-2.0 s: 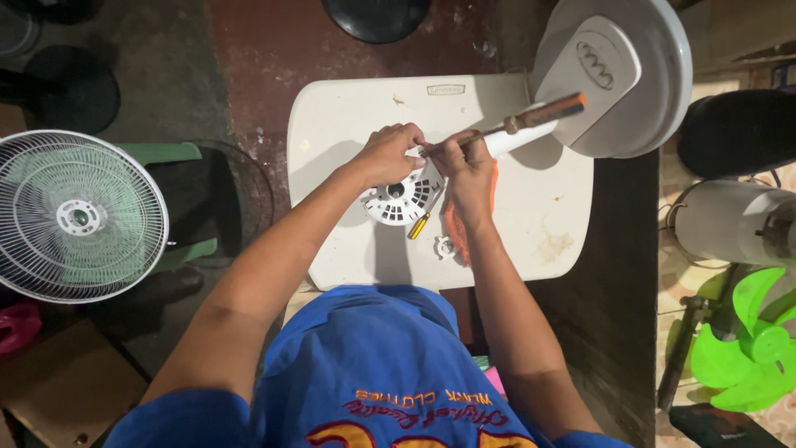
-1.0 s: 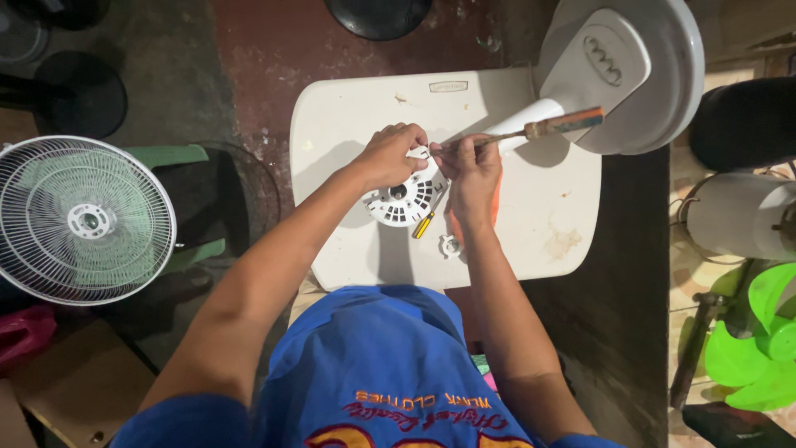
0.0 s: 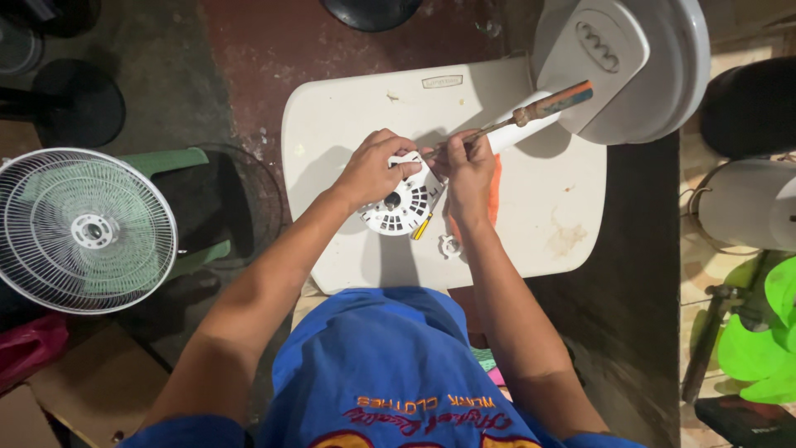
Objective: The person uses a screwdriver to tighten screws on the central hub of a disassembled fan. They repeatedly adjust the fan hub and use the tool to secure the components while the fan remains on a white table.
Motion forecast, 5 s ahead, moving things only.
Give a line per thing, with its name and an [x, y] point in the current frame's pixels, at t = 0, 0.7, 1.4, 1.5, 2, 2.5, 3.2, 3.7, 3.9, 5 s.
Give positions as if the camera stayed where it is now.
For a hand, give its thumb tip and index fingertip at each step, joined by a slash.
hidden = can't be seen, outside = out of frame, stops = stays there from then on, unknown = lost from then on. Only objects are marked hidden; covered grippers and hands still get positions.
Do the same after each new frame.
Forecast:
orange-handled screwdriver: [519, 117] [516, 118] [511, 114] [509, 111] [509, 112] [517, 116] [503, 112] [516, 115] [514, 114] [491, 136]
left hand: [416, 170]/[411, 153] [403, 140]/[396, 152] [405, 135]/[396, 147] [406, 137]/[396, 152] stops
right hand: [456, 136]/[453, 139] [451, 139]/[450, 143] [447, 138]/[445, 142] [446, 137]/[444, 142] [447, 138]/[446, 140] [456, 138]/[452, 142] [446, 139]/[444, 144] [454, 138]/[451, 142] [453, 138]/[451, 143] [435, 153]/[436, 157]

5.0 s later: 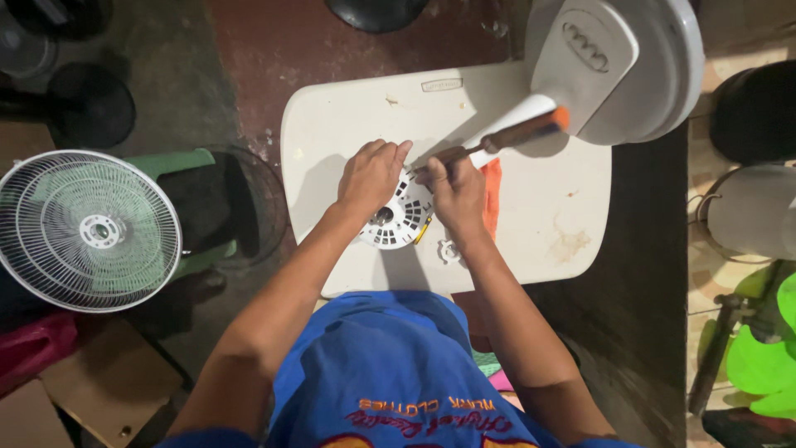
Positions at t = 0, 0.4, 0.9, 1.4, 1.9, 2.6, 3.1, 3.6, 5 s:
orange-handled screwdriver: [489, 144] [430, 204] [458, 175] [437, 211] [425, 219] [414, 151] [405, 156] [405, 149] [503, 132]
left hand: [407, 147]/[393, 162] [406, 154]/[392, 169] [403, 197]/[399, 173] [403, 193]/[407, 171] [405, 192]/[404, 171] [413, 198]/[405, 174] stops
right hand: [432, 163]/[433, 166] [415, 189]/[415, 180] [425, 186]/[424, 180] [414, 192]/[417, 190] [411, 198]/[409, 190] [430, 189]/[428, 182] [420, 188]/[425, 183] [420, 186]/[427, 190] [455, 148]/[450, 157]

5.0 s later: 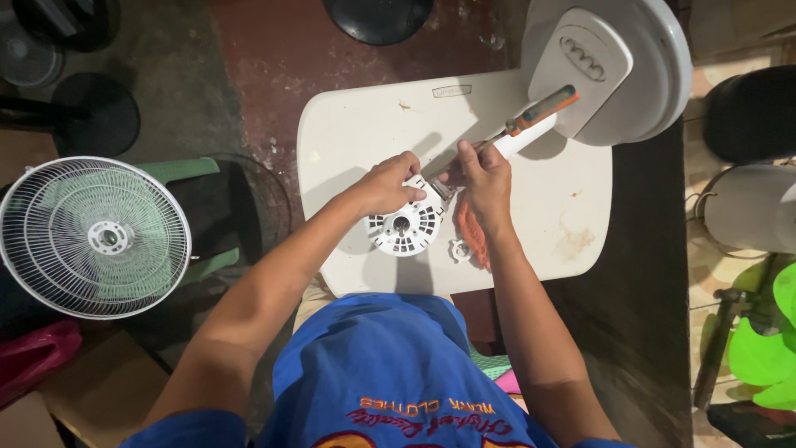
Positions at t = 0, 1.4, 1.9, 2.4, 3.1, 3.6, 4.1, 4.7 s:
orange-handled screwdriver: [511, 128] [522, 154] [521, 153] [522, 158] [523, 157] [519, 151] [500, 142] [438, 200]
right hand: [465, 144]/[459, 154] [475, 153]/[464, 162] [475, 152]/[465, 160] [479, 155]/[469, 162] [481, 155]/[471, 163] [470, 154]/[463, 164] [451, 154]/[449, 164] [419, 184]/[429, 184]

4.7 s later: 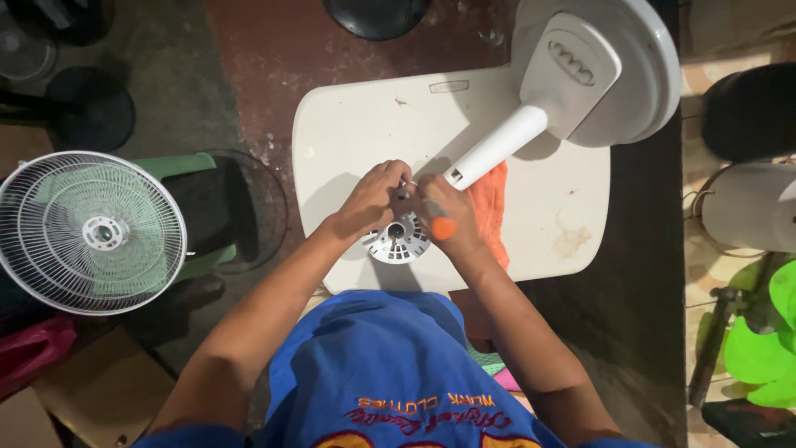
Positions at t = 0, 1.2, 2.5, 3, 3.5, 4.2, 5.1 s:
orange-handled screwdriver: [430, 208] [510, 144] [375, 161] [370, 168] [346, 180] [366, 85] [350, 91]
white fan body with motor hub and base: [506, 138] [502, 136] [488, 139] [486, 141] [481, 139] [493, 130] [488, 131]
left hand: [414, 191]/[408, 179] [419, 208]/[410, 182] [385, 213]/[372, 194] [379, 219]/[362, 200] [380, 212]/[369, 194] [389, 204]/[372, 191] [388, 195]/[384, 185]
right hand: [411, 192]/[421, 192] [475, 163]/[463, 170] [395, 198]/[399, 183] [392, 196]/[394, 180] [384, 206]/[380, 184] [363, 126]/[365, 142] [355, 132]/[360, 139]

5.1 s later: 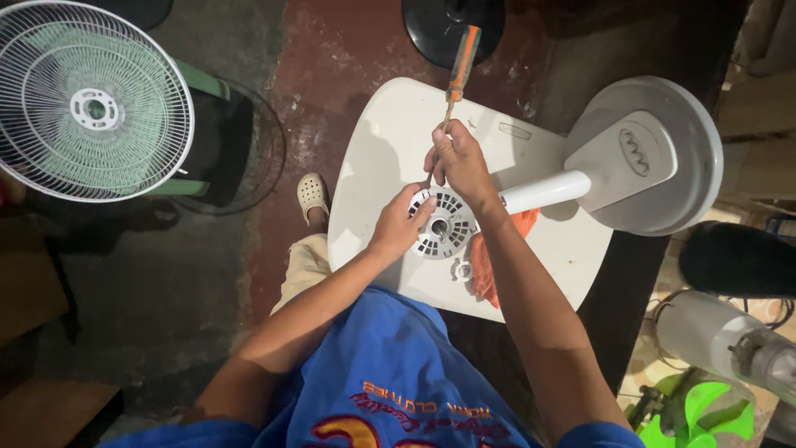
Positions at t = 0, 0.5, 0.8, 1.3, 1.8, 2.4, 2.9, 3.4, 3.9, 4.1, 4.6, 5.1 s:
orange-handled screwdriver: [453, 96] [445, 99] [446, 98] [433, 101] [427, 105] [427, 106] [424, 110] [420, 115] [420, 115] [421, 111] [557, 153] [487, 232]
white fan body with motor hub and base: [547, 190] [549, 192] [550, 191] [552, 194] [552, 196] [548, 191] [551, 193] [550, 191] [551, 193] [552, 194] [562, 196] [548, 199]
left hand: [434, 200]/[428, 189] [434, 202]/[428, 191] [435, 201]/[429, 191] [435, 200]/[433, 190] [435, 200]/[432, 191] [429, 207]/[415, 193] [428, 205]/[412, 200] [435, 215]/[415, 202] [433, 211]/[413, 197] [432, 213]/[413, 200] [425, 215]/[408, 204] [401, 228]/[393, 222]
right hand: [438, 131]/[434, 139] [432, 135]/[430, 143] [435, 134]/[430, 144] [428, 138]/[426, 151] [425, 140]/[423, 155] [423, 140]/[422, 158] [423, 141]/[422, 161] [420, 145]/[418, 162] [420, 145]/[418, 164] [419, 145]/[419, 163] [534, 185]/[522, 190] [475, 247]/[469, 244]

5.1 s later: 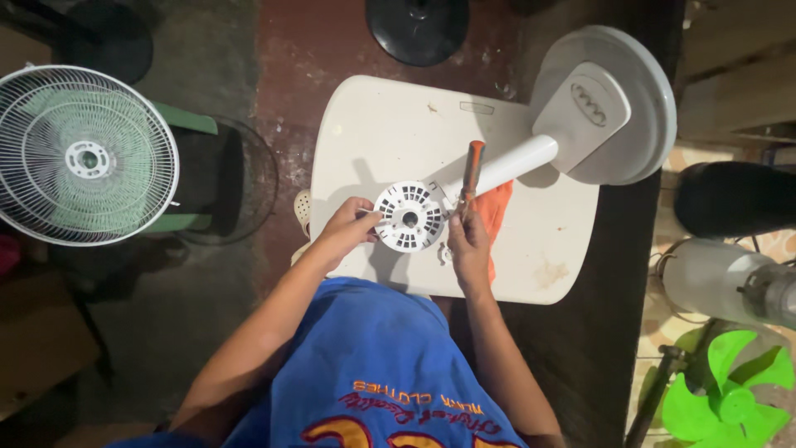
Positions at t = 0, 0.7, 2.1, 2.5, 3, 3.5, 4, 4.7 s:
orange-handled screwdriver: [465, 203] [466, 269] [431, 298] [424, 291] [426, 293] [436, 276] [429, 290] [430, 285]
white fan body with motor hub and base: [519, 161] [521, 164] [497, 143] stops
left hand: [380, 212]/[374, 209] [386, 221]/[374, 218] [414, 204]/[401, 144] [407, 202]/[395, 150] [406, 202]/[395, 154] [404, 197]/[393, 150] [400, 201]/[388, 151] [399, 201]/[388, 154]
right hand: [455, 220]/[450, 218] [445, 285]/[442, 286] [423, 248]/[423, 241] [416, 251]/[417, 240] [412, 258]/[416, 256] [410, 248]/[407, 242] [413, 251]/[412, 234] [413, 253]/[411, 235]

